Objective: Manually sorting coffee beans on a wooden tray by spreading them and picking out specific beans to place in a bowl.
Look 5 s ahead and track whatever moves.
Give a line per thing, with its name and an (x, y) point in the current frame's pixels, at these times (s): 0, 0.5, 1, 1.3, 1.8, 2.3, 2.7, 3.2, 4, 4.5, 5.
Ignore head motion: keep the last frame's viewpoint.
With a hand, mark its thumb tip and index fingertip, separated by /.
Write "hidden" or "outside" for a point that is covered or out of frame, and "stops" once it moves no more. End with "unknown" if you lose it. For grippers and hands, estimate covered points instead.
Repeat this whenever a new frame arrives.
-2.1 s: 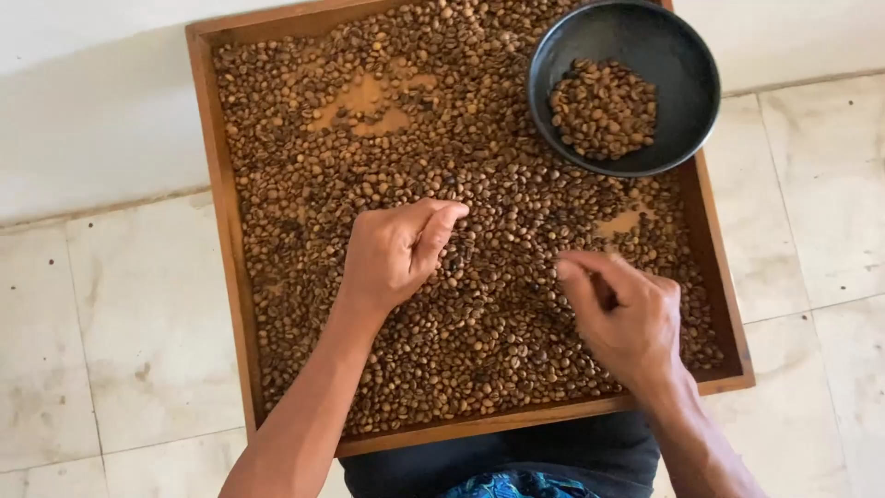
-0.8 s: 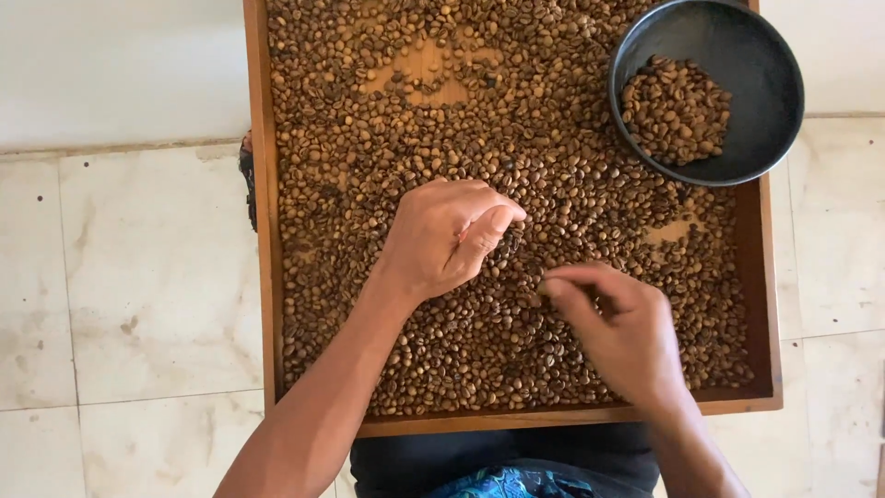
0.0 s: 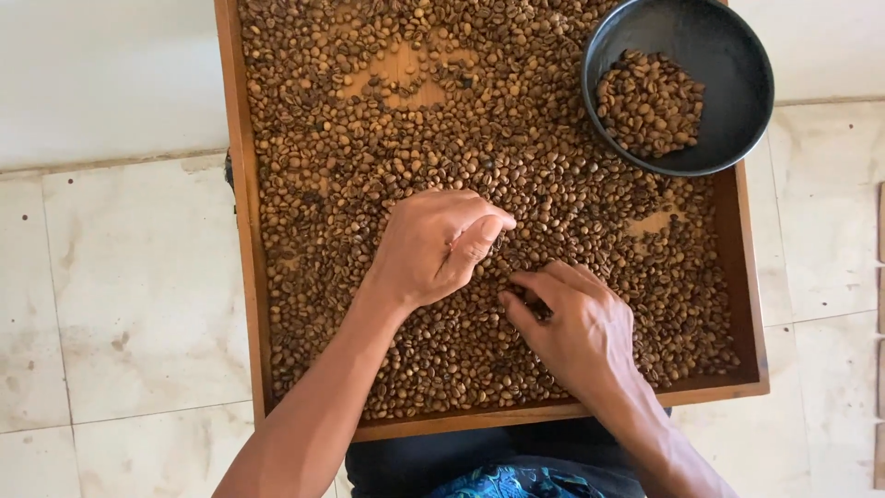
left hand: (497, 216)/(510, 229) (510, 232)/(513, 250) (498, 189)/(510, 169) (492, 196)/(494, 176) (501, 215)/(500, 194) (489, 212)/(488, 223) (501, 207)/(505, 209) (511, 208)/(515, 218) (559, 250)/(576, 221) (567, 256)/(580, 229) (576, 270)/(589, 249)
right hand: (506, 295)/(514, 283) (529, 288)/(524, 279) (690, 213)/(669, 209) (586, 237)/(582, 222) (549, 258)/(562, 265) (551, 271)/(550, 269) (560, 257)/(555, 250) (548, 243)/(549, 231) (709, 183)/(740, 138) (540, 288)/(560, 226) (640, 305)/(678, 256)

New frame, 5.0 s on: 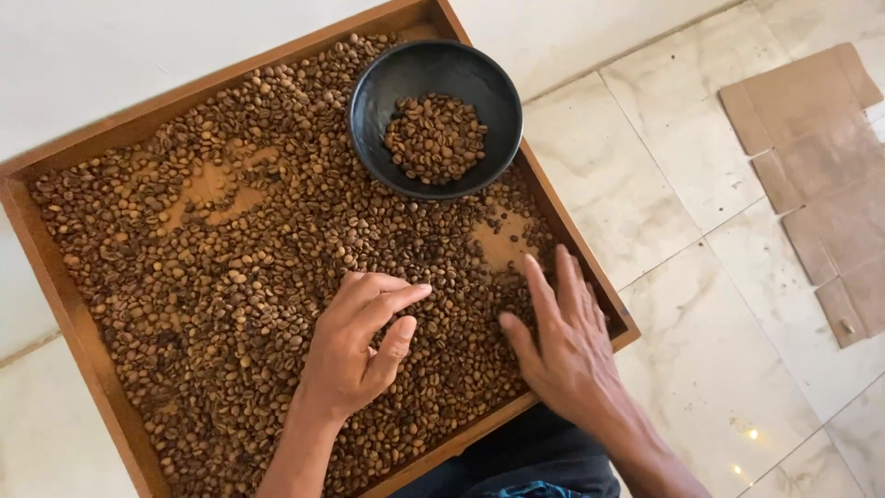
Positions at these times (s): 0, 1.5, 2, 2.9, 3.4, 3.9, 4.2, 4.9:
pile of roasted coffee beans: (311, 270) (323, 291) (312, 293) stops
left hand: (413, 319)/(427, 292) (358, 278)/(363, 260) (332, 277)/(344, 279) (318, 293)/(348, 263) (322, 335)/(380, 264) (289, 309)/(350, 262) (305, 311)/(361, 267) (314, 308)/(368, 271)
right hand: (509, 313)/(529, 254) (379, 330)/(371, 275) (442, 319)/(417, 295) (411, 289)/(410, 287) (441, 250)/(427, 244) (408, 302)/(395, 288) (434, 282)/(422, 278) (400, 306)/(392, 299)

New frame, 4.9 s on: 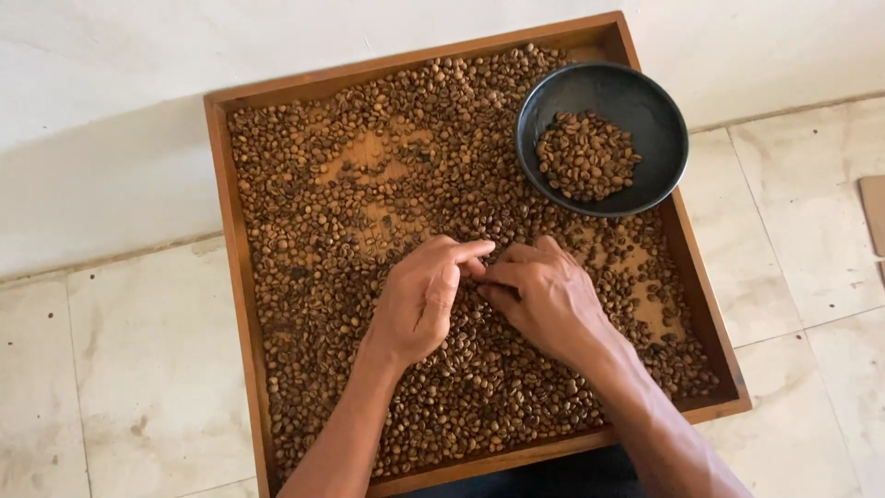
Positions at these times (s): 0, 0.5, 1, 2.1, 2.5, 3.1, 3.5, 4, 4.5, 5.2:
pile of roasted coffee beans: (459, 252) (459, 252) (460, 233) (455, 236) (458, 240) (468, 230) (462, 241) (461, 257) (460, 278) (470, 254)
left hand: (448, 265)/(492, 247) (468, 279)/(497, 241) (492, 315)/(485, 255) (475, 358)/(454, 274) (450, 276)/(445, 257) (457, 315)/(440, 252) (411, 256)/(380, 195) (439, 292)/(430, 228) (457, 181)/(451, 151) (457, 338)/(466, 296)
right hand: (494, 291)/(487, 284) (592, 216)/(606, 174) (501, 331)/(502, 270) (530, 322)/(532, 262) (513, 306)/(508, 259) (458, 303)/(449, 243) (537, 293)/(533, 241) (515, 312)/(500, 263) (565, 247)/(584, 203) (501, 331)/(487, 288)

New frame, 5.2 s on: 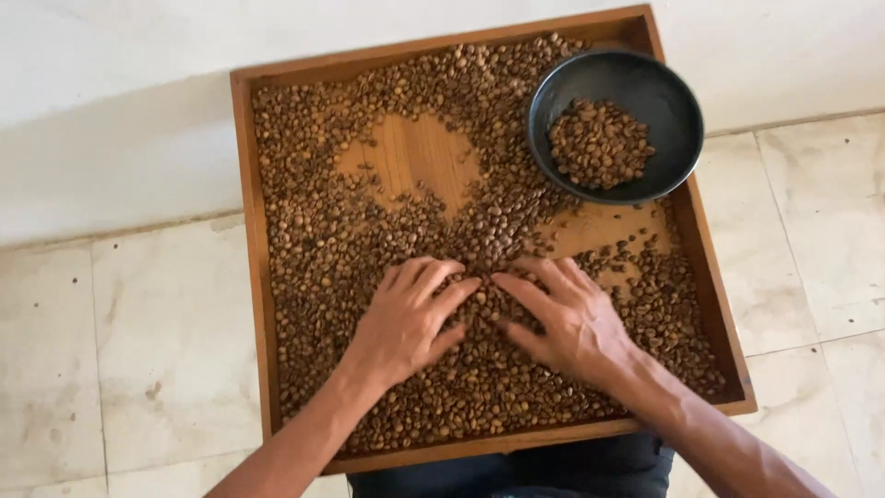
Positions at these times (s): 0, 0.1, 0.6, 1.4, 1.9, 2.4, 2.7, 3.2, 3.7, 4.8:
pile of roasted coffee beans: (481, 242) (479, 238) (478, 234) (469, 233) (473, 237) (476, 239) (480, 232) stops
left hand: (463, 324)/(475, 284) (446, 313)/(460, 280) (480, 334)/(452, 262) (438, 315)/(399, 239) (473, 325)/(444, 250) (497, 318)/(470, 238) (497, 333)/(487, 266) (480, 347)/(470, 287) (478, 346)/(467, 287) (464, 294)/(455, 238)
right hand: (507, 321)/(496, 277) (529, 308)/(512, 276) (505, 330)/(497, 281) (513, 319)/(513, 252) (505, 332)/(493, 275) (525, 301)/(524, 244) (519, 313)/(507, 271) (535, 302)/(526, 261) (520, 305)/(518, 290) (502, 288)/(502, 276)

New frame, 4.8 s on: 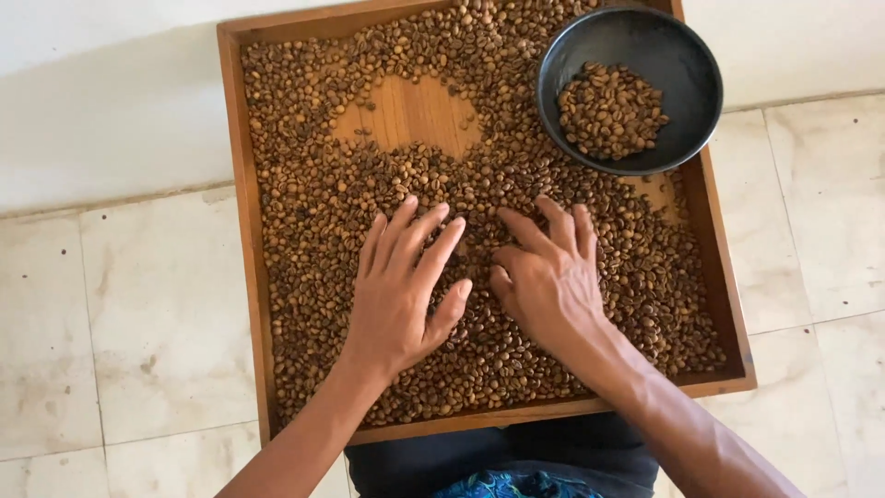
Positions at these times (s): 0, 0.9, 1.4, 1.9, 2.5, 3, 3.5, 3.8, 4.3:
pile of roasted coffee beans: (477, 214) (470, 241) (454, 223) (470, 233) stops
left hand: (466, 280)/(457, 221) (444, 203)/(419, 160) (489, 234)/(470, 182) (489, 226)/(497, 195) (520, 292)/(536, 245) (477, 232)/(485, 193) (479, 236)/(496, 220) (479, 236)/(495, 213) (491, 258)/(510, 230)
right hand: (503, 274)/(502, 261) (564, 262)/(565, 240) (551, 262)/(541, 250) (538, 232)/(538, 219) (590, 204)/(592, 198) (562, 290)/(567, 253) (529, 245)/(531, 239) (521, 253)/(523, 242) (604, 198)/(596, 186)

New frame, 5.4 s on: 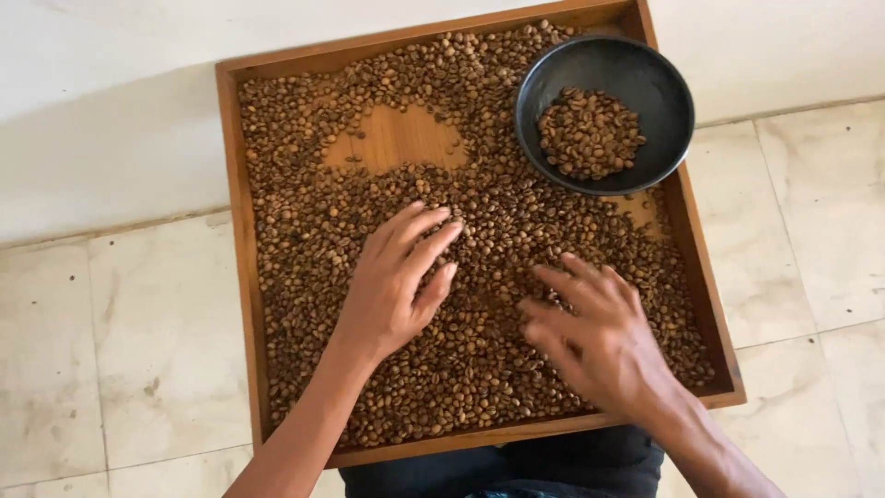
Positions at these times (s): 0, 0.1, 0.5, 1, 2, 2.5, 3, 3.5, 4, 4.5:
pile of roasted coffee beans: (467, 232) (464, 233) (469, 228) (465, 229) (465, 229) (465, 229) (454, 216) (434, 207) stops
left hand: (453, 265)/(454, 221) (477, 259)/(486, 235) (514, 249)/(506, 238) (500, 260)/(501, 256) (389, 205)/(387, 182) (371, 239)/(368, 222) (371, 248)/(371, 229) (412, 262)/(417, 249) (439, 287)/(416, 311) (425, 281)/(400, 315)
right hand: (534, 331)/(525, 307) (562, 281)/(555, 264) (576, 281)/(579, 270) (601, 252)/(594, 242) (414, 198)/(403, 178) (501, 280)/(489, 258) (439, 301)/(429, 262) (495, 299)/(486, 282) (462, 353)/(457, 333) (490, 329)/(485, 312)

